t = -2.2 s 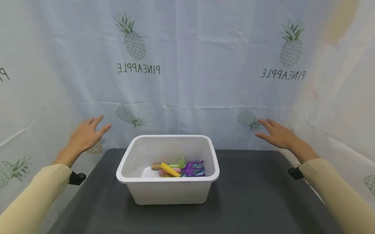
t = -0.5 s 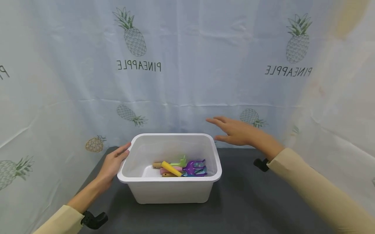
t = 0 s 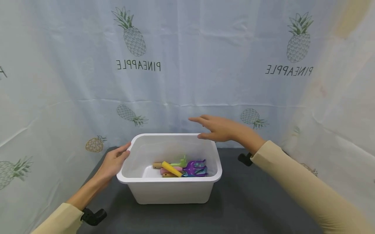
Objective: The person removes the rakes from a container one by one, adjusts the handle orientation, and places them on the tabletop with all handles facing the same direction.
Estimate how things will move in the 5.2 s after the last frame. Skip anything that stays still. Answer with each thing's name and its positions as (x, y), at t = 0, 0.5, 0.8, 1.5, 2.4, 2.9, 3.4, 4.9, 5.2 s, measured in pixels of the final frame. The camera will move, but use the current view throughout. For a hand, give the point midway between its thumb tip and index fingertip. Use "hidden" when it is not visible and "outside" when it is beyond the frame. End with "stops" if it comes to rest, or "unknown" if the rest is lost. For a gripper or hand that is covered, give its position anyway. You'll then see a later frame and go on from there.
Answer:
blue rake with yellow handle: (180, 174) (180, 174) (180, 174) (180, 174) (180, 174) (180, 174) (178, 168) (177, 155) (178, 147)
right hand: (192, 130) (174, 136) (166, 141) (164, 154) (163, 167) (163, 167) (159, 159) (156, 147) (155, 137)

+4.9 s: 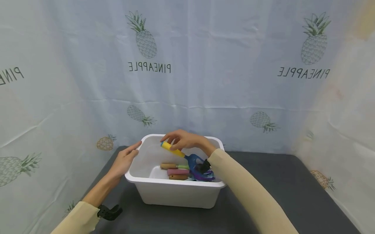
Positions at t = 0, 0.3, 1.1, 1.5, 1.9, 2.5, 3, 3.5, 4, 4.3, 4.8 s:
white plastic tub: (177, 171) (177, 170) (177, 170) (177, 170) (176, 170) (171, 171) (166, 171) stops
blue rake with yellow handle: (185, 157) (186, 148) (211, 136) (230, 141) (243, 146) (252, 150) (252, 158) (248, 167) (246, 170) stops
left hand: (137, 146) (137, 146) (137, 146) (137, 146) (137, 146) (132, 147) (128, 148) stops
right hand: (164, 147) (164, 138) (186, 129) (207, 134) (221, 140) (231, 144) (230, 155) (228, 165) (227, 169) stops

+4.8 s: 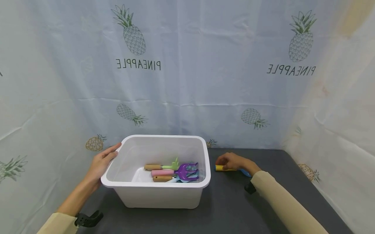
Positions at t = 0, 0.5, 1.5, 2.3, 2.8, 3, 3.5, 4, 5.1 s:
right hand: (219, 170) (220, 170) (223, 160) (206, 131) (173, 136) (162, 142) (151, 155) (155, 164) (150, 179)

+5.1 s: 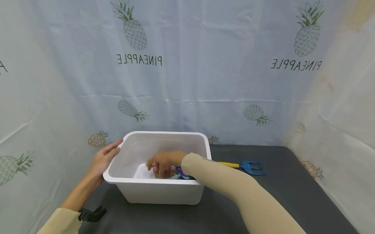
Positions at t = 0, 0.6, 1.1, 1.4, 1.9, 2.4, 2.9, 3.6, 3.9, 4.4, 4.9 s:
right hand: (152, 176) (153, 172) (151, 178) (154, 178) (157, 178) (157, 177) (157, 173) (157, 171) (158, 172) (157, 173) (153, 173)

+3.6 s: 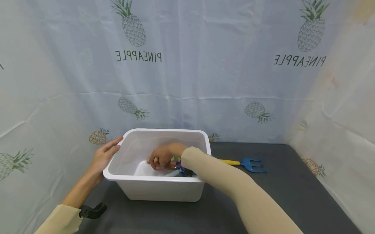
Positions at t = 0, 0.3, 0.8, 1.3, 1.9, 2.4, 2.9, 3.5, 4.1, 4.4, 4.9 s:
green rake with wooden handle: (164, 161) (164, 161) (164, 161) (164, 161) (168, 162) (167, 161) (166, 158) (165, 151) (178, 136) (195, 134) (230, 140)
right hand: (157, 169) (158, 170) (157, 171) (153, 171) (157, 164) (156, 160) (156, 159) (156, 150) (166, 135) (182, 132) (216, 136)

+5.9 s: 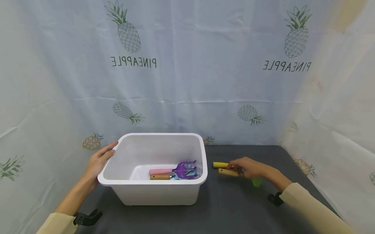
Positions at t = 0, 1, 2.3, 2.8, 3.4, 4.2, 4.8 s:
green rake with wooden handle: (241, 174) (238, 181) (233, 180) stops
right hand: (235, 174) (232, 182) (224, 156) (192, 138) (154, 147) (151, 167) (155, 173)

